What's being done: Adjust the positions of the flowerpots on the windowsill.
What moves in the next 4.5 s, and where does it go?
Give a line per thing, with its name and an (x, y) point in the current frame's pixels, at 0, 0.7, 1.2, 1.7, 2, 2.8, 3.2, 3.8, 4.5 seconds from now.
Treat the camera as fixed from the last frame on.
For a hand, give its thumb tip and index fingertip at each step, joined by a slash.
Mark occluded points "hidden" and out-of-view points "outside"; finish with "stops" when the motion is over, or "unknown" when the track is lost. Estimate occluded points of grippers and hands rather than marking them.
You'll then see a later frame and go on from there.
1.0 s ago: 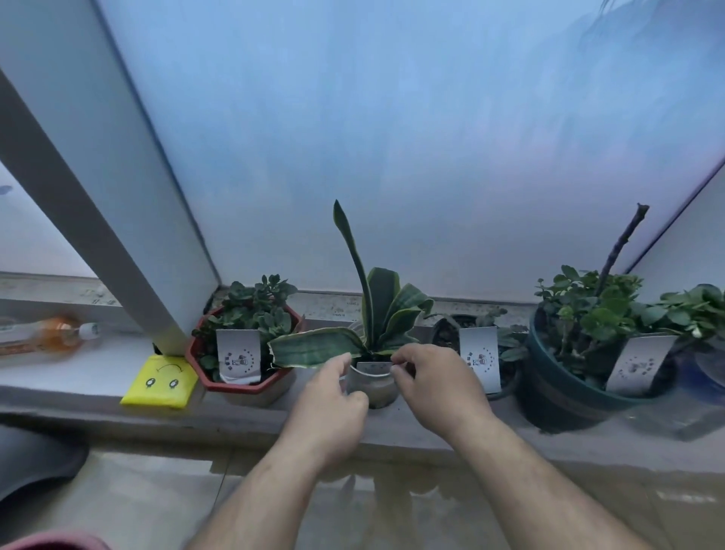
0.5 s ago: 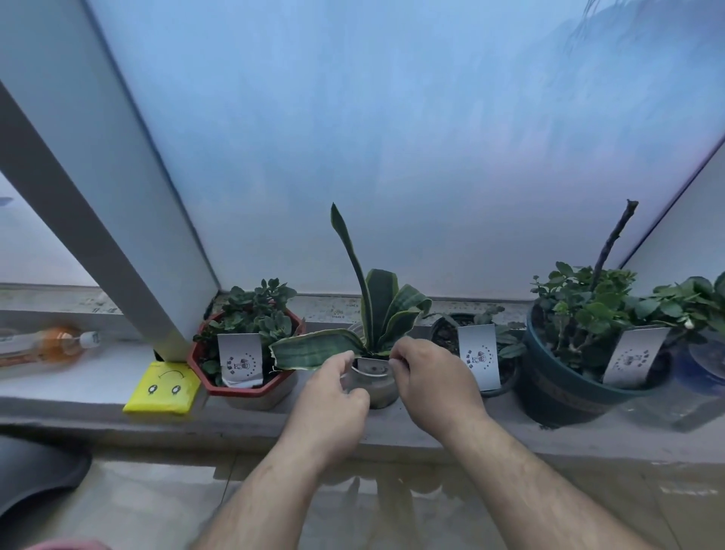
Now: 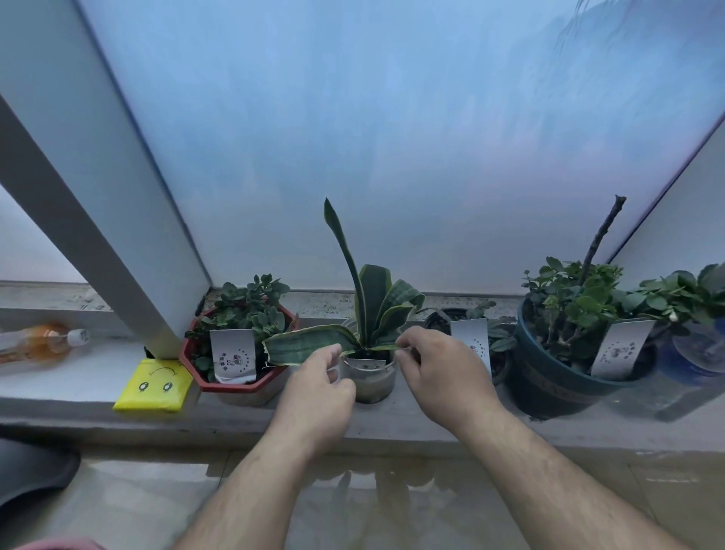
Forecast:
left hand: (343, 376)/(338, 334) (339, 361)/(338, 324) (465, 389)/(470, 351) (449, 394)/(438, 343) (447, 400)/(439, 348) (445, 401)/(438, 348) (447, 364)/(451, 331) (572, 395)/(575, 354) (560, 390)/(565, 349)
right hand: (401, 344)/(399, 347) (415, 342)/(412, 343) (493, 330)/(488, 307) (489, 327)/(476, 308) (493, 321)/(485, 325) (501, 326)/(491, 305) (547, 328)/(534, 318) (643, 318)/(623, 303) (652, 311)/(626, 300)

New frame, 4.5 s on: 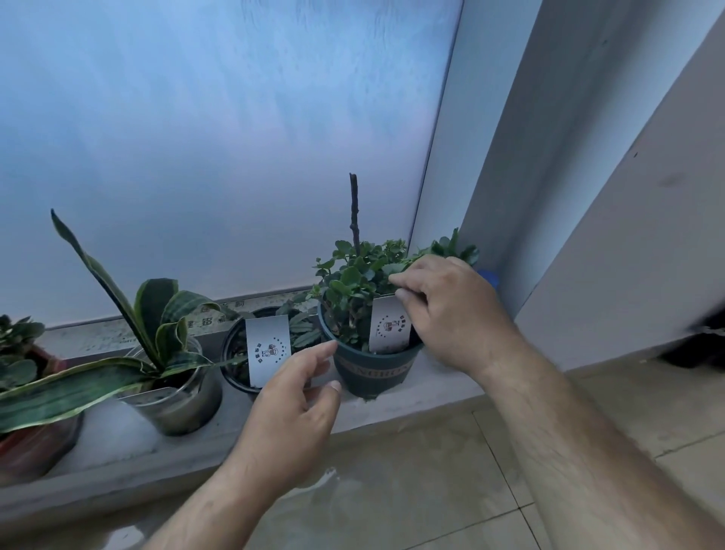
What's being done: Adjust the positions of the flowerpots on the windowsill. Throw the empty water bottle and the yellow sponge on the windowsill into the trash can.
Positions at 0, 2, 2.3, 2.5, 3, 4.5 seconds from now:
clear water bottle with blue cap: (489, 281) hidden hidden hidden outside outside

